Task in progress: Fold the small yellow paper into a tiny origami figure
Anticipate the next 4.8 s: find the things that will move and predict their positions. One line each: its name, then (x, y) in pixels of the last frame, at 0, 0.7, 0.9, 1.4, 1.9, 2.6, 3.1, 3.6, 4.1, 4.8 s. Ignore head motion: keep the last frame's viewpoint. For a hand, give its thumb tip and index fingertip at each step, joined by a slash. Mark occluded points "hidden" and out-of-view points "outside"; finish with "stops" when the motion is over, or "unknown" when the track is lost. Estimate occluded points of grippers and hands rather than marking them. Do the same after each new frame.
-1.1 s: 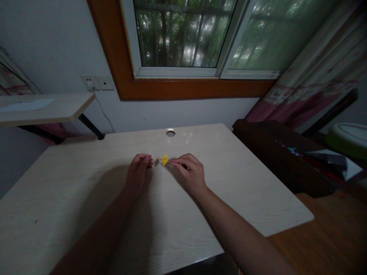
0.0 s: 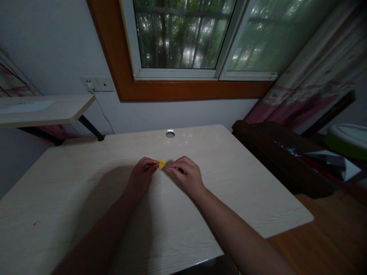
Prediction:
left hand: (158, 165)/(158, 164) (156, 165)/(156, 164) (158, 166)/(158, 166) (159, 169)/(161, 169) (161, 170)/(161, 170) (161, 170)/(161, 170) (159, 169)/(160, 169) (160, 170)/(161, 170) stops

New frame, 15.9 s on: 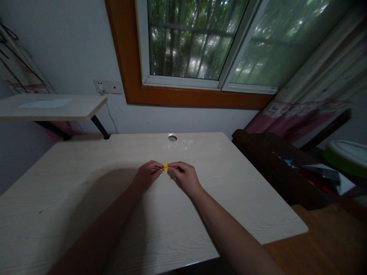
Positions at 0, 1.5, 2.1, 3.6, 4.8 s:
small yellow folded paper: (166, 167) (171, 162) (174, 163) (165, 167) (165, 169)
right hand: (170, 169)/(168, 167) (174, 163)/(172, 162) (176, 164)/(175, 164) (172, 168)/(167, 167) (169, 170)/(166, 169)

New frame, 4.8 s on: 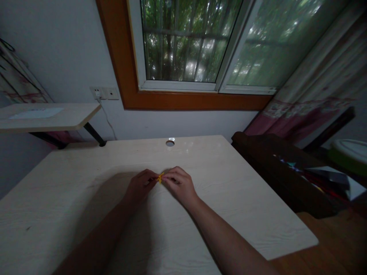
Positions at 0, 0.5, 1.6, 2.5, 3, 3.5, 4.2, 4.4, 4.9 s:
left hand: (157, 180)/(159, 178) (156, 175)/(158, 174) (148, 167)/(149, 167) (156, 178)/(157, 178) (156, 177)/(156, 178) (155, 177)/(157, 177) (155, 179)/(159, 177) (155, 179)/(157, 179) (154, 176)/(154, 175)

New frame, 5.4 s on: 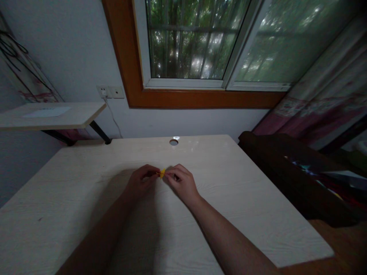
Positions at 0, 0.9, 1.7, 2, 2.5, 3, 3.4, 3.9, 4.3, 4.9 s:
small yellow folded paper: (162, 173) (162, 174) (163, 173) (161, 175) (164, 172) (164, 172) (162, 173) (159, 169) (164, 165) (168, 160)
left hand: (158, 176)/(159, 172) (160, 177)/(161, 174) (159, 177)/(162, 171) (162, 179)/(164, 174) (159, 175)/(162, 170) (159, 175)/(160, 172) (158, 174)/(158, 174) (156, 171)/(156, 171) (155, 169)/(154, 165) (155, 170)/(156, 168)
right hand: (167, 175)/(164, 175) (167, 176)/(164, 176) (167, 176)/(165, 175) (166, 177)/(163, 177) (168, 174)/(166, 173) (168, 173)/(166, 172) (166, 176)/(164, 174) (167, 173)/(166, 172) (172, 170)/(169, 170) (176, 167)/(174, 166)

